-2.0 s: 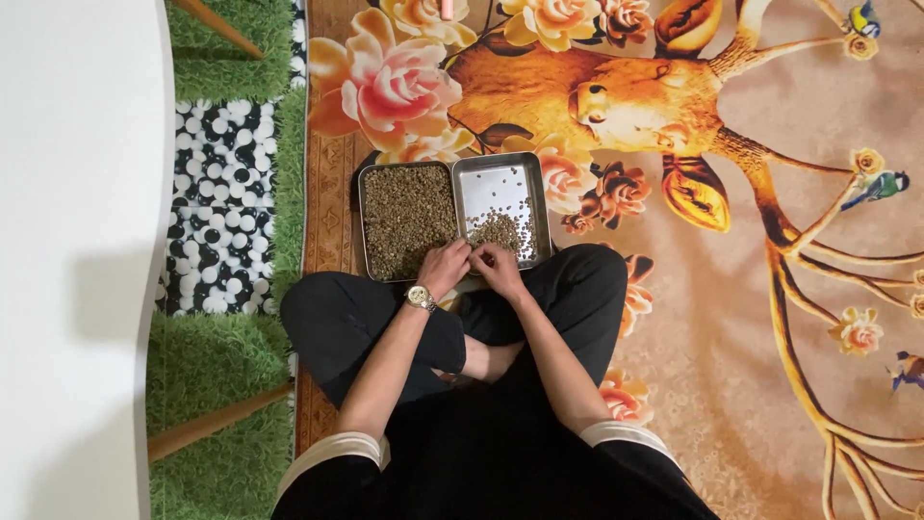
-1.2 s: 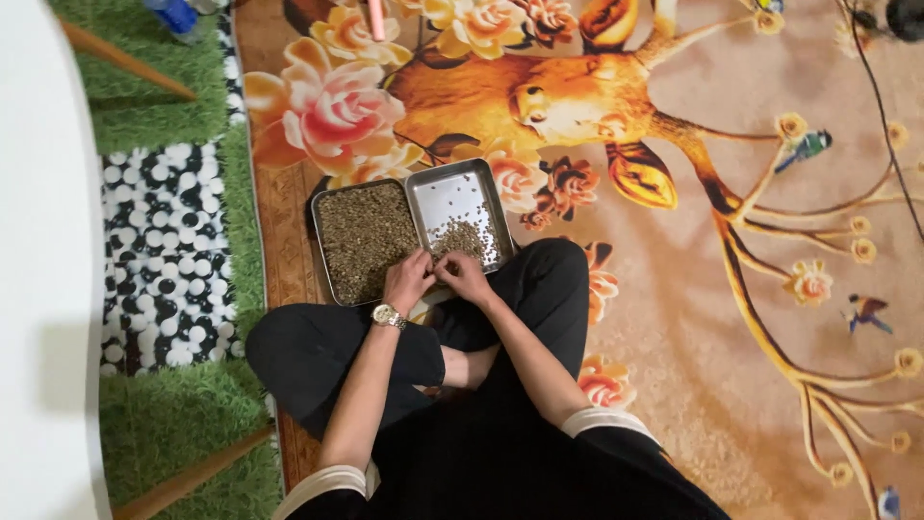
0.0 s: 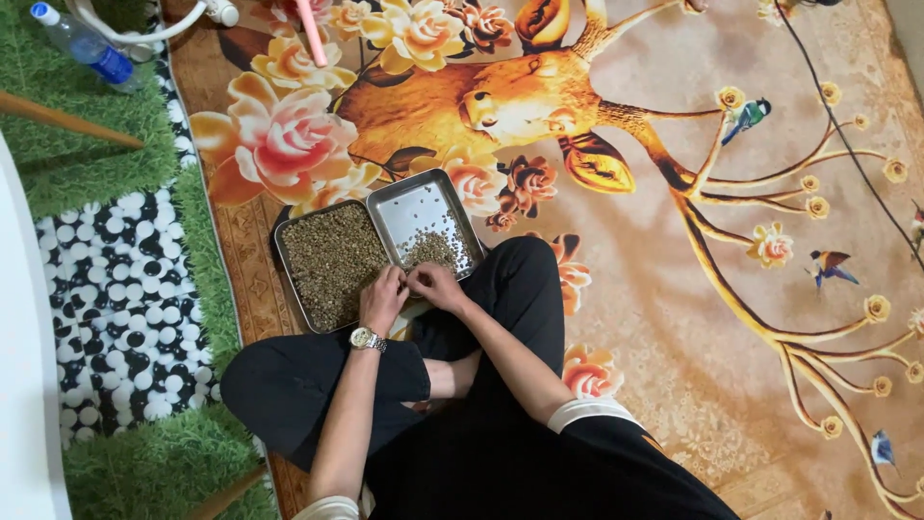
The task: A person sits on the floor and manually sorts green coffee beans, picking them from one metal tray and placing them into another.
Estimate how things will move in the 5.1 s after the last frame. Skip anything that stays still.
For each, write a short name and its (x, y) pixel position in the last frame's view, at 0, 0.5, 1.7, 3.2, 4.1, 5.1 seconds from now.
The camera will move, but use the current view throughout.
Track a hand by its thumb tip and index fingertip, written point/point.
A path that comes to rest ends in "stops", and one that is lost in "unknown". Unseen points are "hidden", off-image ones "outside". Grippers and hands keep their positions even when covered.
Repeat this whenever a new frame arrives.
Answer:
green coffee bean: (407, 279) (426, 273) hidden hidden hidden hidden
green coffee bean: hidden hidden hidden hidden (379, 270) (409, 277)
left hand: (407, 288)/(401, 278) (366, 296)/(355, 273) (385, 272)/(380, 268) (374, 273)/(360, 278) (389, 278)/(380, 275) (413, 283)/(406, 280)
right hand: (408, 284)/(408, 283) (424, 276)/(423, 265) (419, 277)/(421, 275) (414, 277)/(414, 277) (416, 277)/(418, 277) (412, 280)/(410, 281)

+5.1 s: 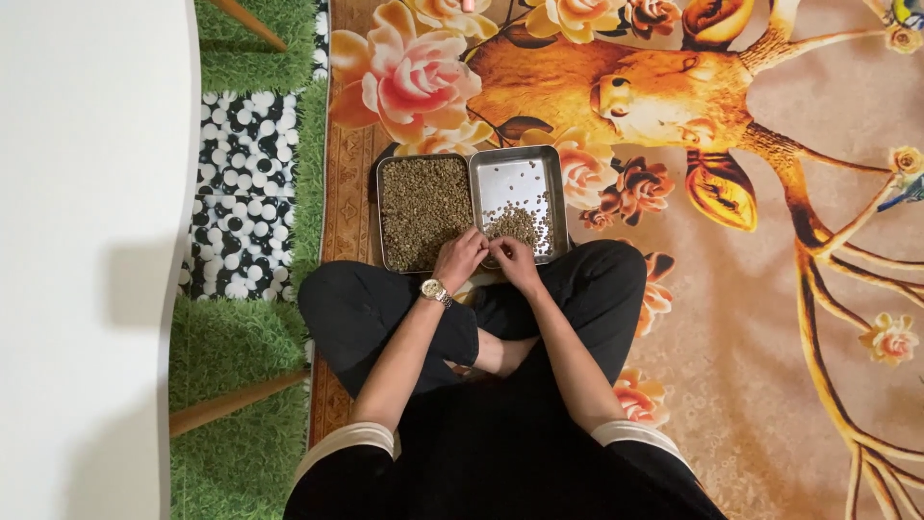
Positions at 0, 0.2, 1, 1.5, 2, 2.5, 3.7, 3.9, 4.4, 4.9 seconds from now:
left hand: (491, 250)/(485, 244) (481, 246)/(475, 237) (487, 246)/(478, 245) (486, 252)/(478, 249) (463, 237)/(450, 226) (448, 240)/(444, 230) (449, 244)/(445, 232) (478, 245)/(469, 242) (460, 242)/(443, 231) (467, 242)/(462, 237)
right hand: (491, 246)/(487, 246) (489, 248)/(492, 246) (488, 242)/(487, 246) (497, 244)/(506, 239) (498, 244)/(499, 239) (497, 246)/(498, 243) (497, 247)/(497, 244) (492, 244)/(492, 247) (501, 245)/(503, 236) (495, 242)/(496, 243)

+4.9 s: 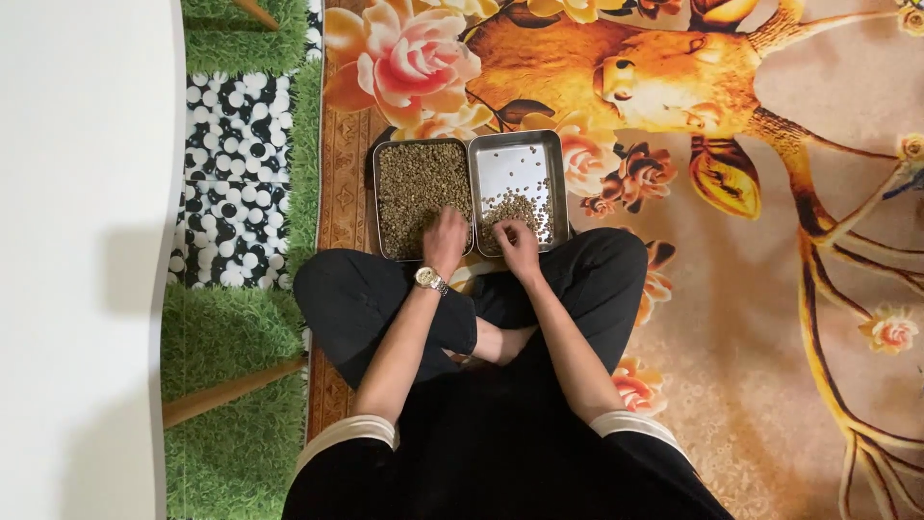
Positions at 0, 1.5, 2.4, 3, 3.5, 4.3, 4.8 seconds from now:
left hand: (466, 225)/(461, 220) (490, 241)/(475, 238) (455, 216)/(451, 208) (489, 229)/(479, 231) (486, 244)/(480, 240) (484, 233)/(469, 235) (459, 223)/(451, 215)
right hand: (496, 226)/(496, 227) (485, 237)/(483, 240) (501, 231)/(506, 227) (490, 232)/(490, 231) (486, 238)/(488, 237) (493, 235)/(494, 233) (501, 229)/(504, 228)

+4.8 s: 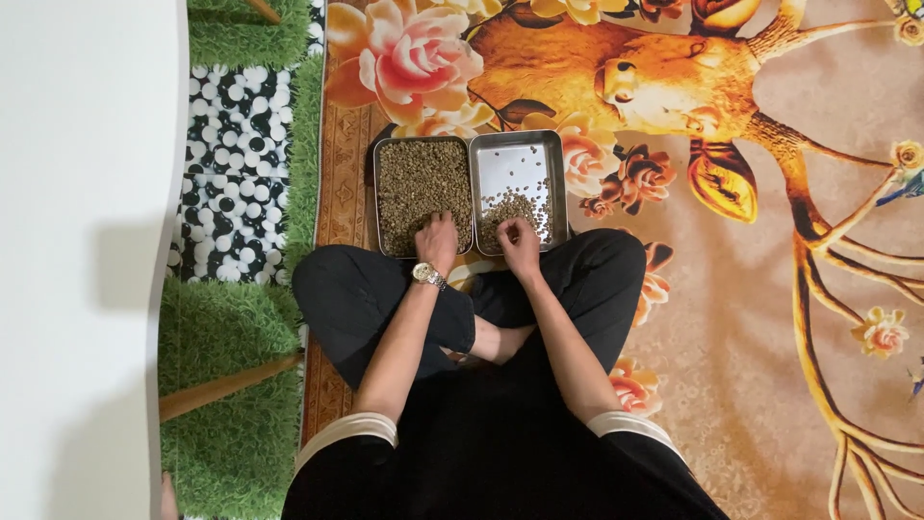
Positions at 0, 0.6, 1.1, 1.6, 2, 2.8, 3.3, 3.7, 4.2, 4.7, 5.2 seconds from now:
green coffee bean: hidden (465, 216) (491, 232) (488, 236) (488, 237) hidden hidden hidden hidden hidden hidden
green coffee bean: hidden hidden hidden hidden hidden hidden (469, 220) (492, 238) (484, 229) (485, 224) hidden
left hand: (456, 224)/(448, 216) (469, 219)/(464, 224) (486, 232)/(484, 239) (487, 245)/(480, 246) (489, 249)/(477, 244) (456, 236)/(454, 224) (463, 229)/(469, 225) (480, 238)/(482, 240) (477, 232)/(476, 236) (481, 228)/(471, 230) (456, 233)/(445, 234)
right hand: (499, 230)/(501, 229) (488, 236)/(490, 231) (493, 234)/(496, 233) (488, 239)/(489, 239) (490, 241)/(489, 241) (491, 243)/(491, 241) (492, 245)/(493, 246) (491, 240)/(486, 244) (485, 232)/(482, 233) (480, 223)/(490, 222) (482, 223)/(487, 225)

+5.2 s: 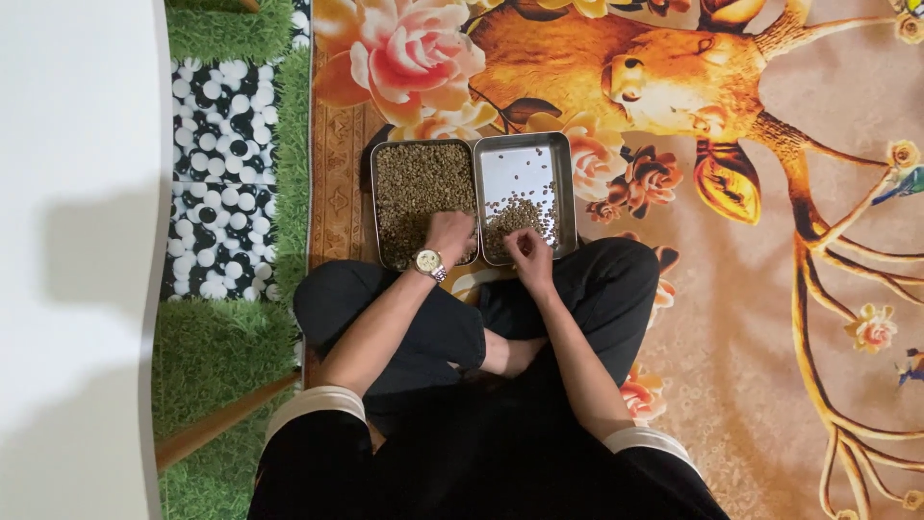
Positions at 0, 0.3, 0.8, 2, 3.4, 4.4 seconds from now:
left hand: (470, 242)/(459, 243) (457, 232)/(451, 239) (451, 227)/(448, 238) (501, 241)/(490, 237) (447, 225)/(448, 235) (486, 243)/(469, 241)

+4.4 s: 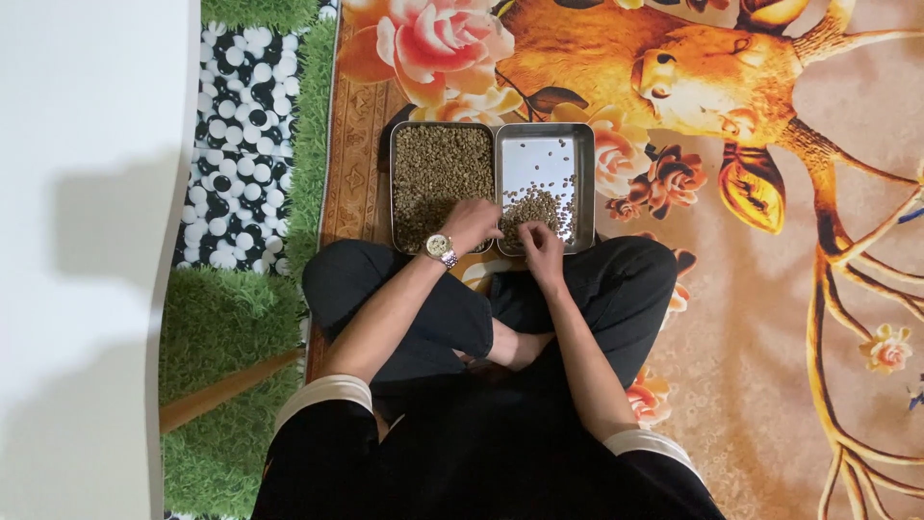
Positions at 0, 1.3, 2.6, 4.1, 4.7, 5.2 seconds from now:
left hand: (500, 233)/(483, 231) (512, 243)/(521, 223) (475, 193)/(472, 189) (511, 233)/(502, 230) (509, 245)/(495, 234) (503, 220)/(501, 193)
right hand: (522, 228)/(519, 229) (505, 237)/(509, 239) (521, 224)/(521, 226) (507, 232)/(512, 233) (506, 237)/(504, 239) (515, 235)/(514, 231)

